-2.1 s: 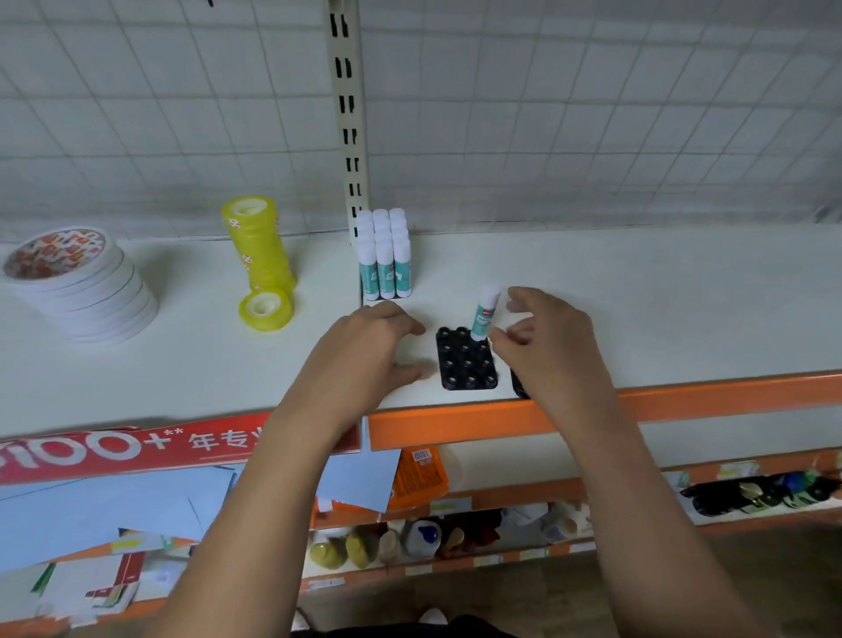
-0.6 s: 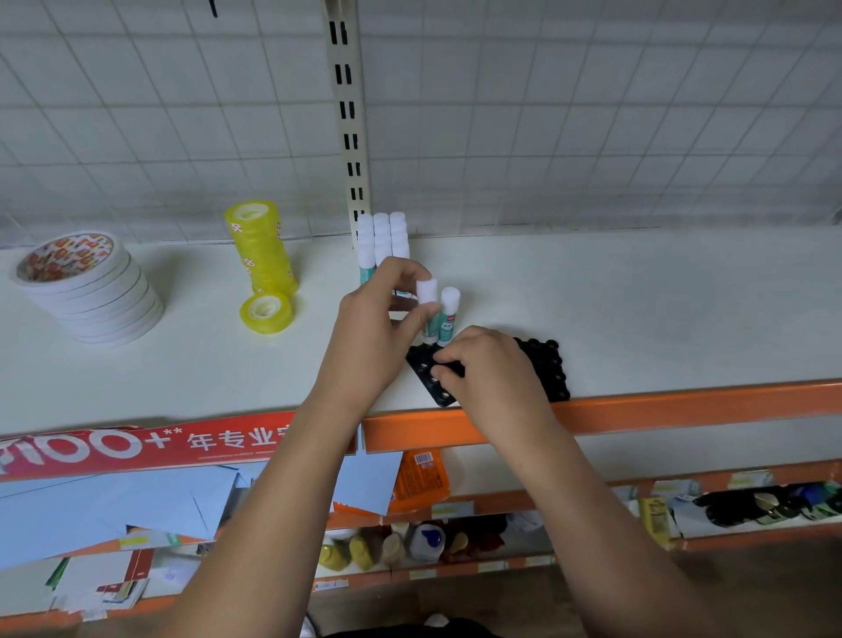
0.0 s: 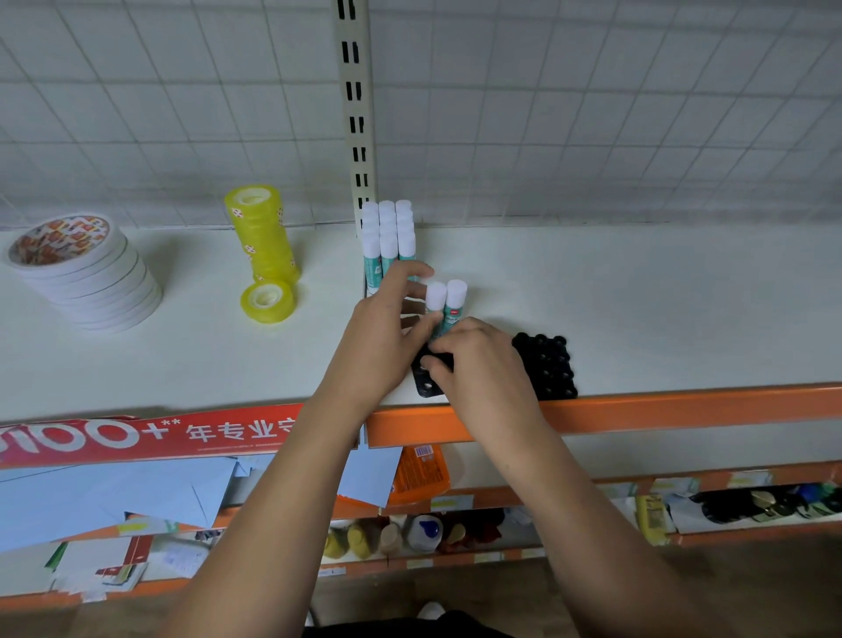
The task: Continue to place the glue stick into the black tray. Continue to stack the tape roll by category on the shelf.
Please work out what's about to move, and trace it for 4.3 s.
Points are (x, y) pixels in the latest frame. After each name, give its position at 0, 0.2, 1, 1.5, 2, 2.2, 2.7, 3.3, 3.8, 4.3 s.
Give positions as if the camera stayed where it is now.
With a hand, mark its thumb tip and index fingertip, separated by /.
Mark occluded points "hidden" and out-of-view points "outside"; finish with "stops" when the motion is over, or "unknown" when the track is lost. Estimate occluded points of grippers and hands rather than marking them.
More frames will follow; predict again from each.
black plastic tray: (428, 372) (417, 362) (396, 331) (404, 327) stops
teal and white glue stick: (454, 303) (435, 301) (414, 279) stops
teal and white glue stick: (435, 305) (417, 304) (398, 281) stops
left hand: (433, 318)/(432, 277) (401, 327)/(407, 292) (372, 319)/(376, 317) (187, 327)/(186, 309) outside outside outside outside outside outside
right hand: (426, 351)/(430, 349) (420, 357)/(414, 344) (399, 336)/(405, 324) (214, 320)/(205, 302) outside outside outside outside outside outside

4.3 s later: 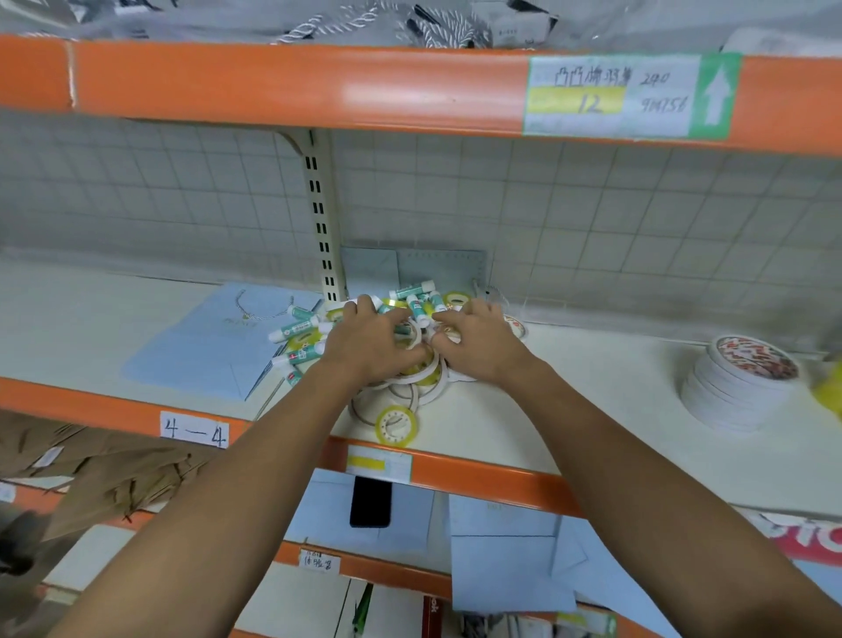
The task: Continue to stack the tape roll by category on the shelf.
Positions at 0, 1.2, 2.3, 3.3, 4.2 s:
white tape roll: (445, 334) (728, 345) (772, 362) (768, 355) (754, 351)
white tape roll: (404, 335) (661, 339) (770, 352) (778, 347) (762, 343)
left hand: (425, 348)/(406, 308) (695, 360)/(677, 323) (805, 400)/(749, 329) (800, 398)/(733, 355) (757, 409)/(727, 374)
right hand: (435, 334)/(434, 318) (711, 358)/(699, 319) (788, 395)/(776, 365) (796, 400)/(769, 372) (779, 412)/(759, 382)

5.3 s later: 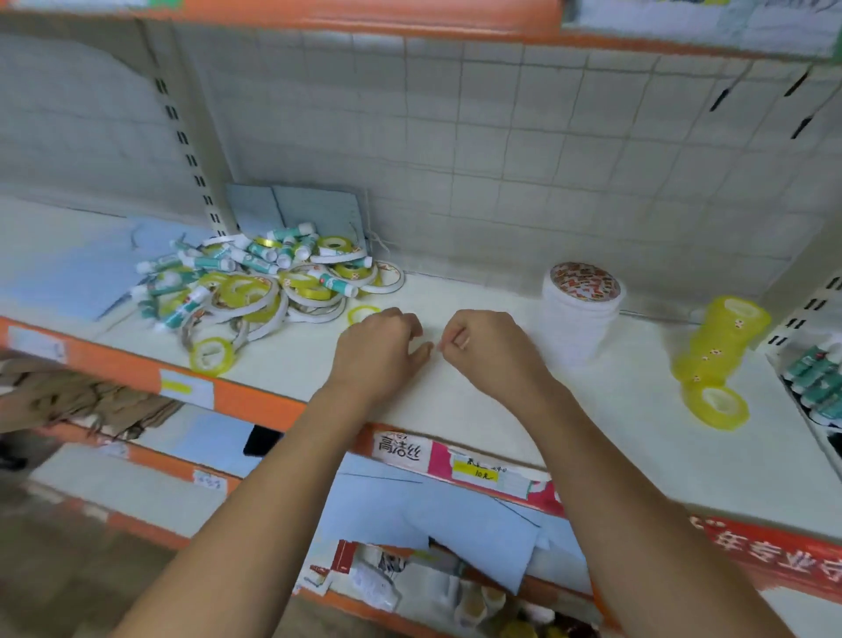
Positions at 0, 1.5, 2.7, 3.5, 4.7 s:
yellow tape roll: hidden (240, 305) (374, 337) (667, 393) (732, 390)
yellow tape roll: hidden (292, 287) (423, 352) (724, 400) (723, 401)
left hand: (432, 339)/(419, 328) (241, 305)/(265, 292) (377, 353)/(399, 322) (682, 412)/(673, 371) (724, 414)/(704, 387)
right hand: (445, 344)/(444, 346) (278, 298)/(287, 287) (404, 366)/(410, 328) (708, 411)/(715, 370) (728, 425)/(738, 412)

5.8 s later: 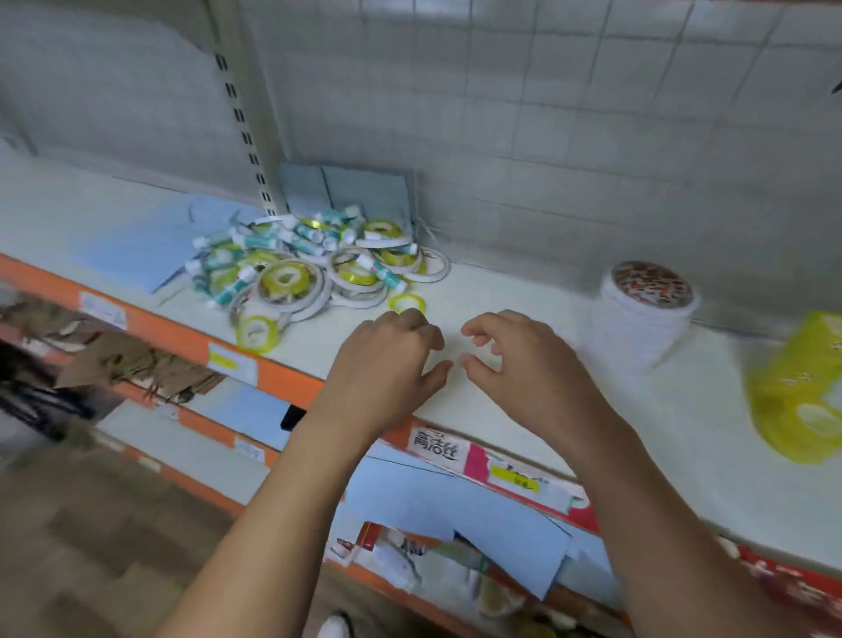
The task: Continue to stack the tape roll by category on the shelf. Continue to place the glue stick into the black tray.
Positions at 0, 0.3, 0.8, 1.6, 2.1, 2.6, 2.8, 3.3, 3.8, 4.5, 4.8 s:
teal and white glue stick: (385, 275) (385, 275) (385, 275) (321, 242) (317, 273) (452, 327) (565, 388) outside outside outside outside
teal and white glue stick: (232, 287) (232, 287) hidden hidden hidden (400, 308) (513, 368) (841, 524) outside stops
left hand: (453, 356)/(444, 336) (302, 323)/(301, 311) (291, 299)/(290, 278) (240, 284)/(243, 267) (235, 272)/(250, 247) (385, 313)/(406, 293) (500, 375)/(520, 352) (829, 528)/outside outside outside outside
right hand: (463, 353)/(460, 330) (318, 322)/(318, 308) (318, 294)/(314, 288) (307, 241)/(308, 227) (301, 273)/(300, 255) (440, 333)/(442, 314) (555, 399)/(557, 378) outside outside outside outside

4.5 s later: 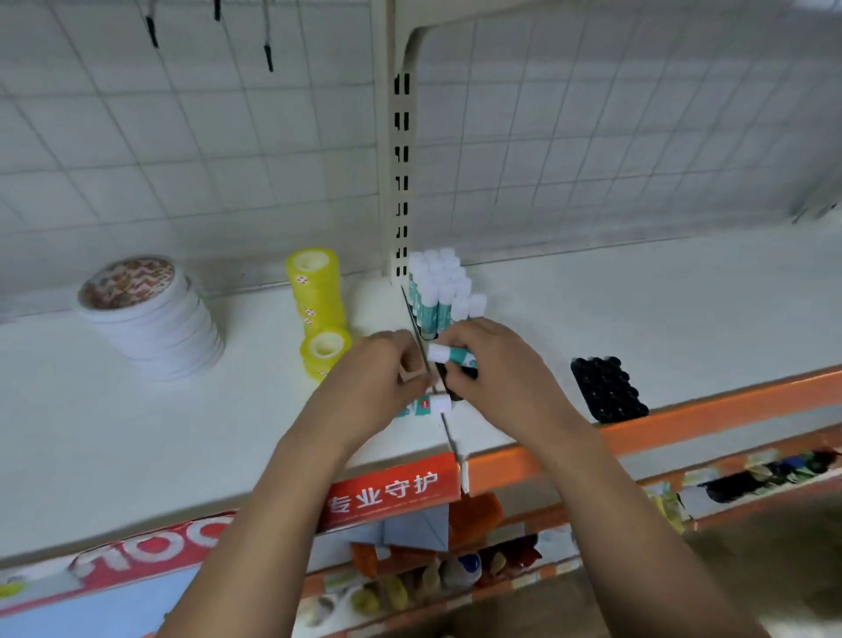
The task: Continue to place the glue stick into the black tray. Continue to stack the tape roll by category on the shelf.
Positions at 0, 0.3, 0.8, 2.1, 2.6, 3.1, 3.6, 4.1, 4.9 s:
teal and white glue stick: (453, 355) (454, 349) (439, 325) stops
teal and white glue stick: (422, 405) (422, 405) (422, 405) (422, 405) (422, 405) (436, 389) (498, 325) (482, 336) (481, 332)
left hand: (434, 378)/(417, 370) (439, 342)/(427, 336) (439, 315)/(438, 301) (452, 312)/(450, 307) (432, 364)/(434, 332) (422, 399)/(437, 380) (477, 378)/(472, 361) (477, 371)/(477, 366) (325, 392)/(322, 379)
right hand: (448, 363)/(439, 341) (444, 358)/(435, 334) (463, 372)/(451, 363) (465, 384)/(451, 366) (475, 375)/(458, 365) (470, 385)/(457, 373) (507, 318)/(507, 308) (488, 324)/(486, 313) (341, 348)/(330, 331)

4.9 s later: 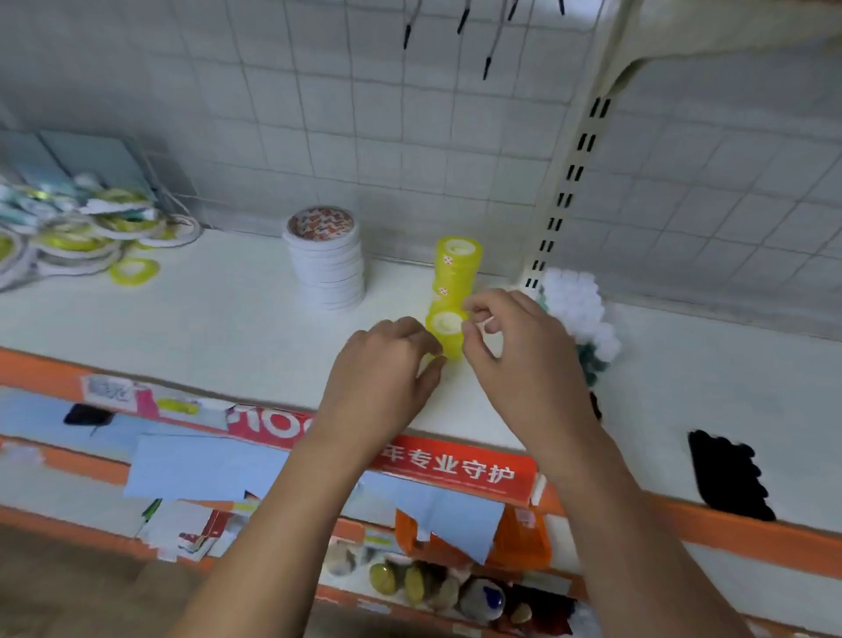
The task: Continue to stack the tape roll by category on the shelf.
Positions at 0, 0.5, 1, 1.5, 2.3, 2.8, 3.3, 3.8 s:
yellow tape roll: hidden outside outside outside (46, 291) (224, 346) (381, 330) (410, 301)
yellow tape roll: (133, 271) (133, 271) (133, 271) (133, 271) (118, 279) (286, 360) (452, 328) (449, 317)
left hand: (442, 356)/(440, 347) outside outside outside (43, 295)/(60, 266) (221, 359)/(246, 329) (392, 344)/(400, 312) (419, 319)/(414, 273)
right hand: (471, 323)/(465, 305) (15, 345)/(24, 302) outside outside (88, 292)/(103, 265) (250, 364)/(273, 329) (425, 336)/(448, 302) (431, 332)/(455, 299)

